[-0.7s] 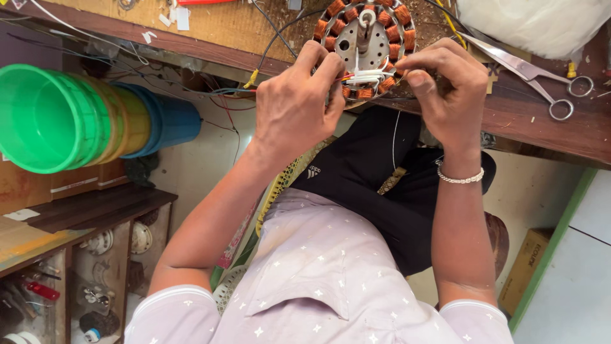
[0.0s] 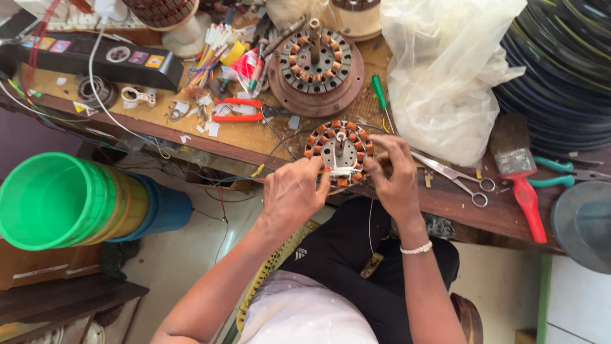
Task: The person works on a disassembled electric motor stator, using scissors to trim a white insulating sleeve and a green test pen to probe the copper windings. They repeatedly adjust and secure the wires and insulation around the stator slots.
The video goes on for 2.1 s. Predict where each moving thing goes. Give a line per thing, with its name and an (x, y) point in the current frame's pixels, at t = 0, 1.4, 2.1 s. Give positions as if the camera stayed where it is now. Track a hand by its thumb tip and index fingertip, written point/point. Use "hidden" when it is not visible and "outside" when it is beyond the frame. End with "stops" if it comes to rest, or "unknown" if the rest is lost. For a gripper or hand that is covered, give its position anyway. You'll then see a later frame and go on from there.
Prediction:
right hand: (367, 160)/(370, 143) (378, 175)/(360, 159) (377, 175)/(358, 158)

